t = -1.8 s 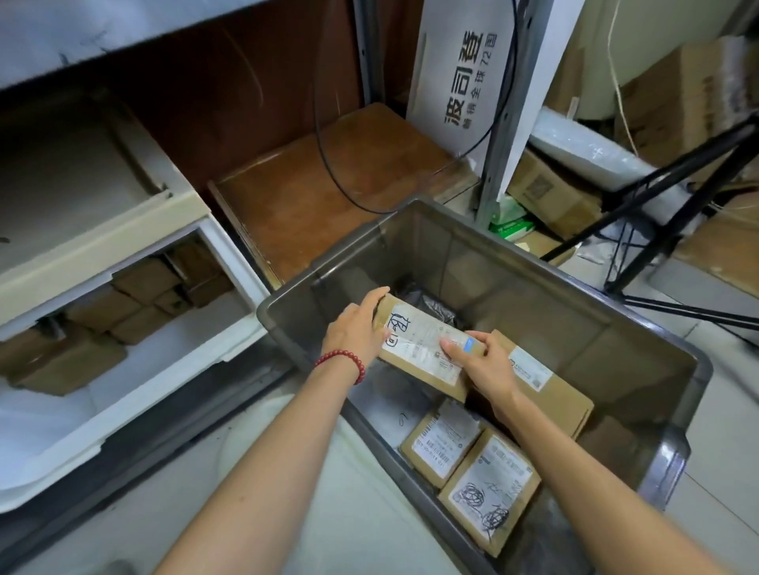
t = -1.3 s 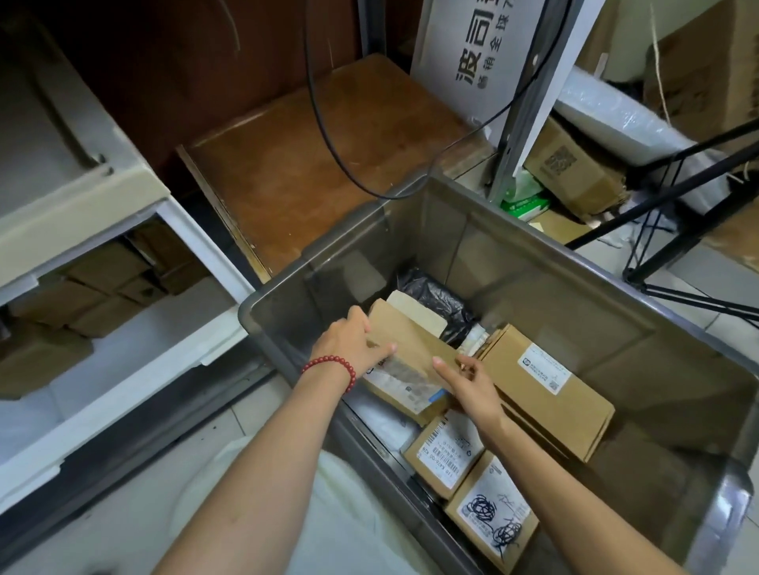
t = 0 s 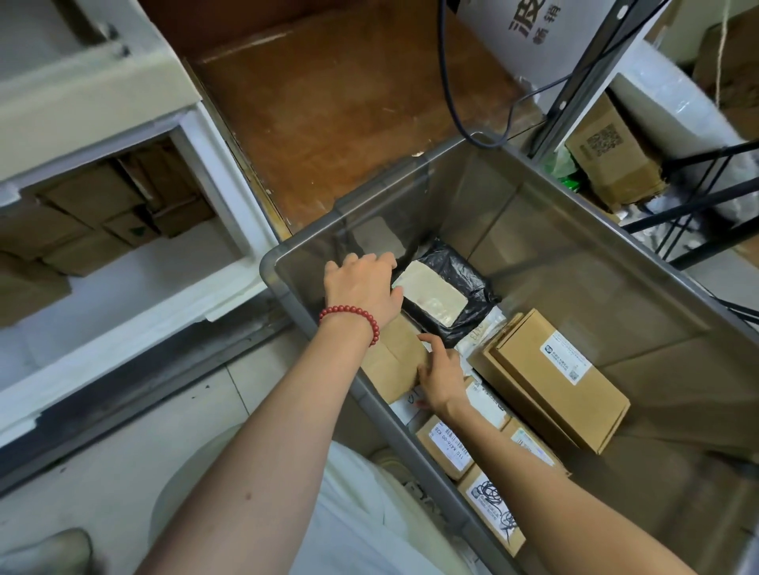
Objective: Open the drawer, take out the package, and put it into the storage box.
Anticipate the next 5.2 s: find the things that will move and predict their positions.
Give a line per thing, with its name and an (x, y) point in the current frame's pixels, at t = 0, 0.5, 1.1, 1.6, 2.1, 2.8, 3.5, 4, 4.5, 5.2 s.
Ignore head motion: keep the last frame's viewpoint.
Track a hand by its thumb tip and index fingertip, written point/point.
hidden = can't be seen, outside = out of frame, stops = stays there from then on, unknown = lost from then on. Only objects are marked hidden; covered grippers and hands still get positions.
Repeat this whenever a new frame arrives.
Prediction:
larger taped cardboard box with white label: (26, 288) (26, 288) (26, 288) (26, 288) (26, 288) (26, 288) (6, 279) (21, 278) (18, 293) (2, 342)
left hand: (400, 278)/(390, 254) (408, 275)/(395, 250) (220, 323)/(198, 284) outside outside outside outside outside outside outside
right hand: (424, 360)/(418, 336) (420, 359)/(434, 327) (307, 303)/(327, 258) (0, 405)/(60, 338) (84, 345)/(112, 293) (39, 307)/(44, 263) outside/(42, 270) outside/(33, 274) outside/(9, 295) outside

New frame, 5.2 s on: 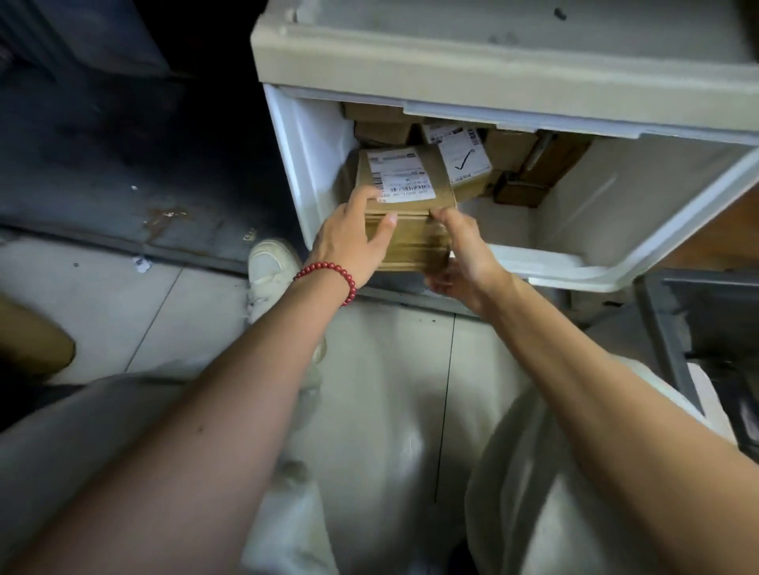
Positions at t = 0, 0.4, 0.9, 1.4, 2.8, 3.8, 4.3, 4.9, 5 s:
larger taped cardboard box with white label: (406, 204) (448, 316) (464, 382) (422, 381) (421, 331) outside outside outside outside
left hand: (391, 211)/(381, 191) (413, 306)/(391, 294) (388, 316)/(287, 229) (361, 340)/(306, 295) (368, 326)/(315, 294) outside outside outside outside
right hand: (432, 211)/(430, 216) (466, 328)/(469, 320) (571, 367)/(554, 283) (521, 331)/(489, 290) (493, 303)/(498, 289) outside outside outside outside

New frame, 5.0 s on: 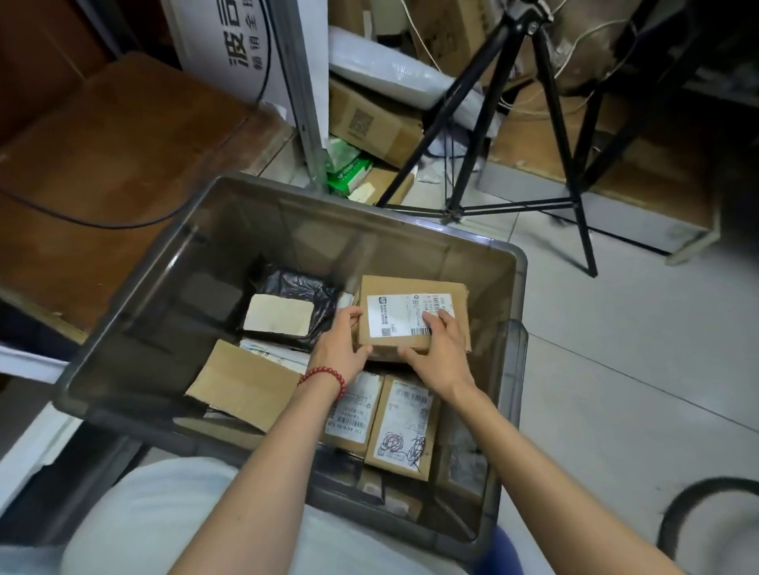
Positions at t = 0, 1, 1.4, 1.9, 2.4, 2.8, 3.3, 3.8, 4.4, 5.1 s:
left hand: (368, 347)/(359, 308) (131, 397)/(88, 384) outside outside outside outside outside outside outside outside
right hand: (400, 345)/(427, 309) (226, 363)/(226, 327) outside outside outside outside outside outside outside outside

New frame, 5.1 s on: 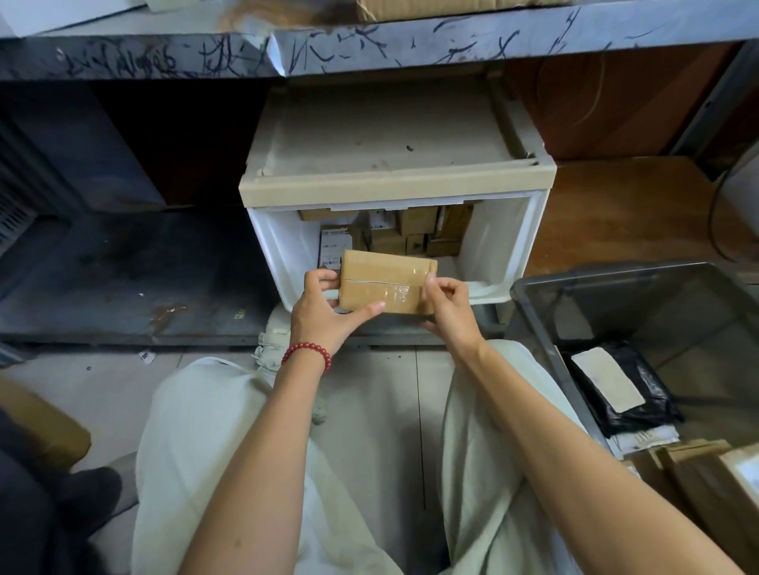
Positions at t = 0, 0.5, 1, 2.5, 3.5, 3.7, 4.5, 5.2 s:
small cardboard box with check-marked label: (388, 282) (486, 268) (711, 308) (711, 556) outside outside hidden hidden
left hand: (384, 301)/(338, 273) (477, 284)/(434, 264) (659, 318)/(621, 274) (652, 532)/(651, 504) (557, 317)/(547, 299) (474, 303)/(465, 286) (362, 299)/(342, 275) (358, 273)/(332, 249)
right hand: (427, 275)/(430, 280) (515, 261)/(528, 265) (710, 323)/(741, 314) (688, 535)/(712, 550) (625, 359)/(639, 347) (551, 312)/(568, 298) (407, 290)/(426, 276) (383, 281)/(394, 264)

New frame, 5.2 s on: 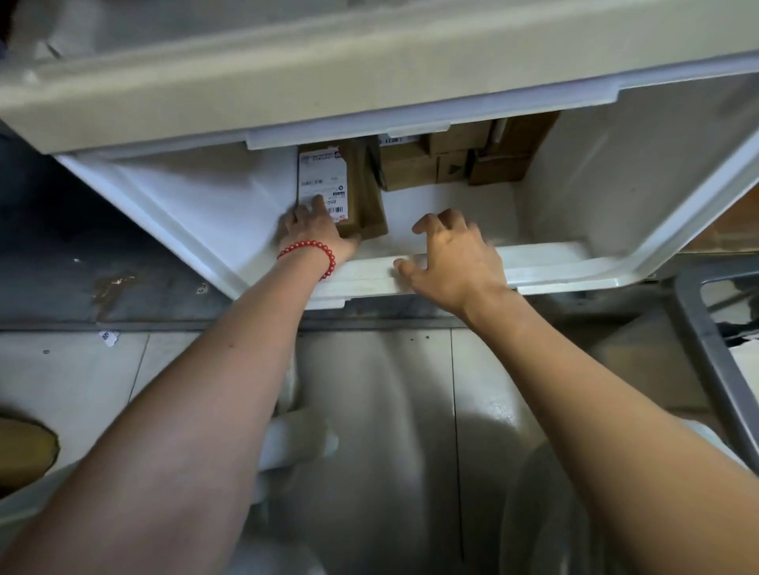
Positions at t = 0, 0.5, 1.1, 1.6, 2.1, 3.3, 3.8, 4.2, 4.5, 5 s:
narrow cardboard box with white and torn labels: (324, 186) (327, 181) (335, 198) (391, 285) (445, 474) (397, 423) (411, 413) (395, 436) (402, 436) outside
left hand: (359, 230)/(316, 189) (368, 212)/(321, 180) (374, 223)/(294, 211) (371, 351)/(339, 230) (431, 519)/(304, 342) (386, 409)/(259, 297) (381, 408)/(276, 335) (409, 420)/(277, 310) (393, 397)/(273, 317) (746, 424)/(658, 234)
right hand: (398, 256)/(418, 219) (427, 238)/(447, 211) (429, 239)/(455, 204) (434, 295)/(475, 215) (511, 404)/(558, 310) (522, 334)/(525, 299) (543, 323)/(513, 300) (521, 336)/(525, 336) (499, 361)/(510, 296) outside

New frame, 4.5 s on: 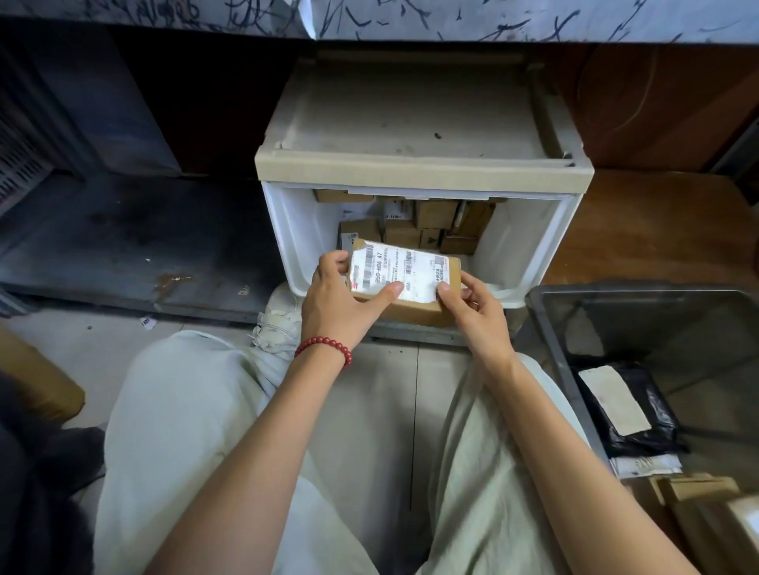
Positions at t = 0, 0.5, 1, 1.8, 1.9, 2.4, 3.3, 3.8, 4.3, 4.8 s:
narrow cardboard box with white and torn labels: (403, 281) (541, 280) outside outside outside outside outside hidden hidden hidden
left hand: (398, 283)/(352, 253) (511, 291)/(485, 231) outside (718, 540)/(714, 491) (706, 540)/(708, 497) (694, 573)/(700, 543) (696, 440)/(689, 413) (511, 306)/(503, 284) (392, 303)/(376, 278) (383, 276)/(367, 252)
right hand: (439, 283)/(448, 269) (567, 281)/(602, 274) outside outside outside outside (704, 521)/(738, 521) (567, 311)/(587, 299) (444, 292)/(456, 277) (405, 269)/(414, 253)

